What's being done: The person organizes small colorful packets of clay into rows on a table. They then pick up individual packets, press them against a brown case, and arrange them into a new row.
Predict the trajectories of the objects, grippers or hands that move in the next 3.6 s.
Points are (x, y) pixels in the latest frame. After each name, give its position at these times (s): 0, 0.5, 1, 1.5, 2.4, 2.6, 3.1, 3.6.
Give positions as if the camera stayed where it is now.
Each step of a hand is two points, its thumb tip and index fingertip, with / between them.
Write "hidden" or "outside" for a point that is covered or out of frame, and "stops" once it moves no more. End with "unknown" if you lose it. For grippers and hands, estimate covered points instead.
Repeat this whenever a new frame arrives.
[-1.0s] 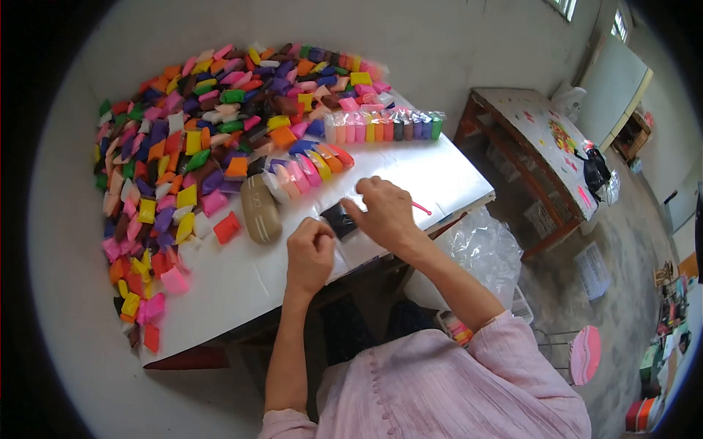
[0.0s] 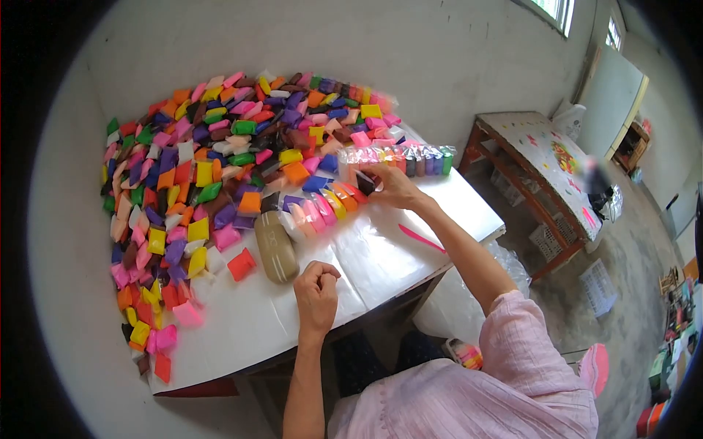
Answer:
right hand: (369, 198)/(361, 174) (369, 202)/(362, 175) (371, 204)/(369, 178) (401, 236)/(406, 231) stops

